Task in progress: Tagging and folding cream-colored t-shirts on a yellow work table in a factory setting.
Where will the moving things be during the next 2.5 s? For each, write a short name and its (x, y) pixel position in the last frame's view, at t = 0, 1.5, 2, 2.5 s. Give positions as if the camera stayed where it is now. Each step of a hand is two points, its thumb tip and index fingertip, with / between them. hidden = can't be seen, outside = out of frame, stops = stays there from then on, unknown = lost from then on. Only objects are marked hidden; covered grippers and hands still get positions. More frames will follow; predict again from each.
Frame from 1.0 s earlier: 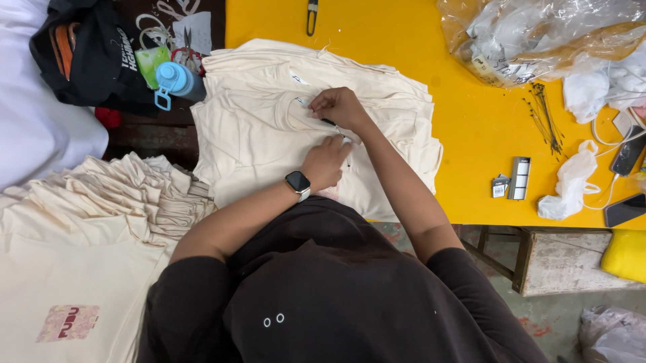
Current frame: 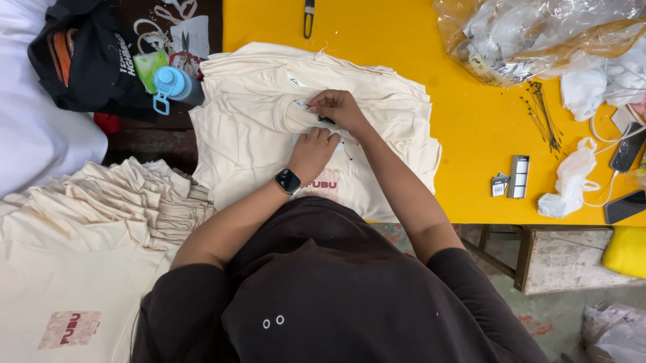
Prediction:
black and white hang tag: (327, 121) (309, 154) (309, 154) (311, 160)
thin black tag fastener string: (347, 150) (316, 125) (312, 125) (314, 134)
left hand: (330, 145)/(330, 142) (311, 126)/(317, 126) (312, 127)/(313, 127) (311, 132)/(314, 136)
right hand: (309, 111)/(308, 103) (319, 119)/(317, 120) (317, 119)/(316, 123) (319, 135)/(316, 127)

